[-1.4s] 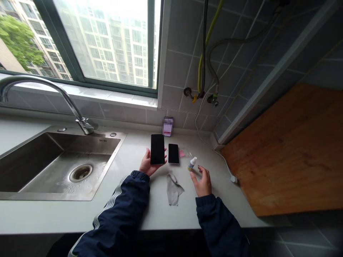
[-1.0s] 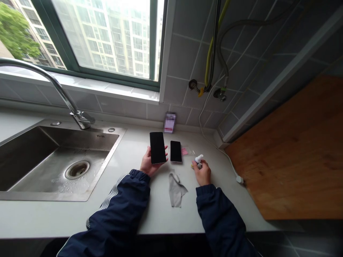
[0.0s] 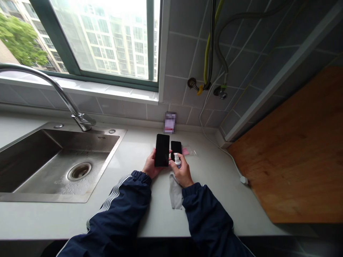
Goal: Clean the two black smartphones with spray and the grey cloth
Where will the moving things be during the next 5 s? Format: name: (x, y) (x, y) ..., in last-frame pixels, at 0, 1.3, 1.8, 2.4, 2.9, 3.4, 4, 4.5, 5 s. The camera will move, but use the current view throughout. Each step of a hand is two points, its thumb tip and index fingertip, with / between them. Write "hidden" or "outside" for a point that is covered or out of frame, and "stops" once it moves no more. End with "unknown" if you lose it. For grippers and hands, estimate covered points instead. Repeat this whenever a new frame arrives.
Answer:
small spray bottle: (177, 161) (200, 159) (200, 162) stops
grey cloth: (175, 192) (175, 192) (175, 192) (175, 192) (175, 192) (176, 190) (180, 177) (158, 153) (164, 148)
left hand: (155, 148)/(168, 148) (154, 148)/(166, 147) (154, 148)/(165, 146) (154, 147)/(164, 145) (153, 147)/(164, 144) (154, 147)/(165, 145) (154, 147)/(166, 146) (155, 149)/(161, 148) (155, 148)/(164, 145)
right hand: (171, 162)/(174, 154) (196, 155)/(197, 154) (193, 157)/(201, 149) (181, 179)/(181, 180) (184, 181)/(184, 183) (180, 178)/(181, 184) (179, 160)/(180, 165) (158, 158)/(153, 156) (159, 165)/(160, 150)

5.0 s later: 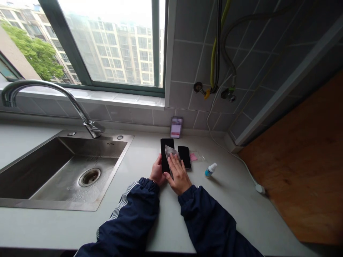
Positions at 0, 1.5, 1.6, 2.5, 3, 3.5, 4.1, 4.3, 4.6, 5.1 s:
black smartphone: (167, 155) (170, 157) (171, 157) (175, 168) (169, 162) (169, 162) (170, 161) (171, 161) (173, 168) (173, 169)
grey cloth: (171, 154) (169, 161) (169, 161) (179, 152) (169, 163) (172, 162) (169, 170) (172, 168) (180, 157) (180, 157)
left hand: (162, 154)/(172, 151) (159, 153)/(177, 153) (160, 153)/(177, 153) (169, 156)/(179, 153) (160, 151)/(173, 154) (161, 152)/(173, 155) (164, 153)/(175, 156) stops
right hand: (167, 172)/(168, 156) (161, 180)/(162, 162) (161, 179)/(163, 161) (173, 168)/(178, 152) (171, 175)/(166, 167) (172, 178)/(167, 169) (169, 187)/(164, 179) (173, 178)/(167, 171) (177, 169)/(175, 159) (176, 171)/(174, 158)

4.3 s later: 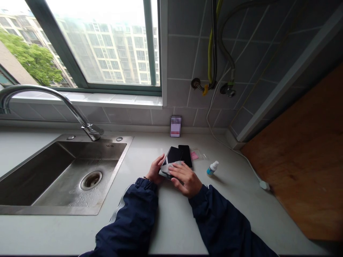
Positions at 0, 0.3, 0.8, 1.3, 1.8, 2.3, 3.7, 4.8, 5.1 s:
black smartphone: (171, 161) (173, 168) (174, 168) (174, 169) (175, 171) (170, 160) stops
grey cloth: (172, 168) (180, 157) (180, 156) (178, 160) (182, 155) (169, 167) stops
left hand: (166, 154)/(176, 156) (168, 155)/(178, 157) (167, 155)/(178, 157) (163, 153)/(179, 157) (168, 156)/(183, 158) (157, 152)/(177, 154) stops
right hand: (173, 178)/(168, 171) (177, 169)/(175, 159) (177, 171)/(175, 158) (172, 177)/(169, 162) (178, 168)/(182, 152) (163, 193)/(159, 175) (165, 187)/(160, 175) stops

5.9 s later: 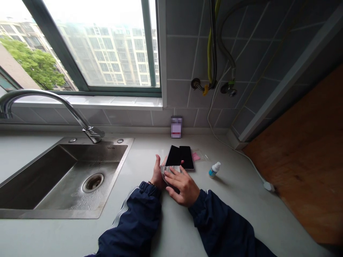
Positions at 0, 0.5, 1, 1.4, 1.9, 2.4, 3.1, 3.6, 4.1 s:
black smartphone: (172, 162) (174, 163) (175, 162) (172, 162) (172, 161) (172, 160) (172, 161) (178, 170) (178, 172)
grey cloth: (169, 171) (170, 171) (170, 169) (170, 169) (170, 169) (169, 168) (176, 167) (186, 160) (178, 164)
left hand: (159, 154)/(175, 153) (162, 155)/(178, 154) (163, 155)/(178, 154) (159, 154)/(175, 152) (162, 155)/(175, 152) (166, 159)/(173, 152) (167, 161)/(173, 152) (173, 167)/(181, 157) (173, 162)/(182, 159)
right hand: (169, 188)/(163, 179) (171, 181)/(163, 175) (169, 179)/(163, 172) (171, 178)/(165, 172) (171, 179)/(165, 173) (169, 177)/(164, 171) (177, 173)/(174, 160) (186, 163)/(190, 150) (177, 171)/(176, 157)

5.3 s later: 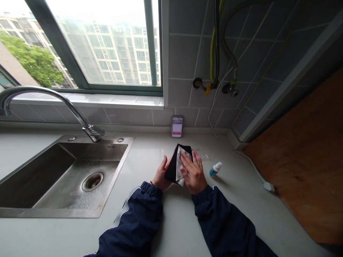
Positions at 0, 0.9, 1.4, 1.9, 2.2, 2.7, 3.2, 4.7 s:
black smartphone: (176, 164) (179, 167) (180, 169) (179, 169) (181, 169) (180, 170) (181, 171) (180, 168)
grey cloth: (182, 163) (187, 160) (189, 161) (185, 161) (191, 162) (188, 162) (192, 161) (182, 166)
left hand: (167, 155)/(180, 153) (175, 159)/(183, 156) (175, 160)/(184, 157) (171, 158)/(182, 156) (170, 158)/(184, 157) (169, 158)/(183, 157) (170, 158)/(186, 158) (172, 158)/(183, 157)
right hand: (182, 168)/(180, 156) (189, 160)/(192, 163) (191, 158)/(188, 160) (183, 164)/(182, 165) (192, 158)/(185, 168) (183, 164)/(182, 166) (193, 158)/(193, 155) (183, 168)/(179, 162)

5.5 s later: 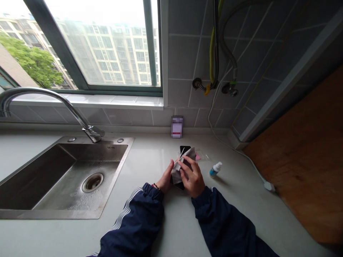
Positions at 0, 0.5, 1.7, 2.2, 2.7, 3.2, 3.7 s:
right hand: (184, 169)/(178, 163) (181, 170)/(179, 169) (182, 169)/(183, 154) (179, 170)/(181, 156) (180, 169)/(184, 154) (185, 166)/(190, 151) (174, 176)/(176, 160)

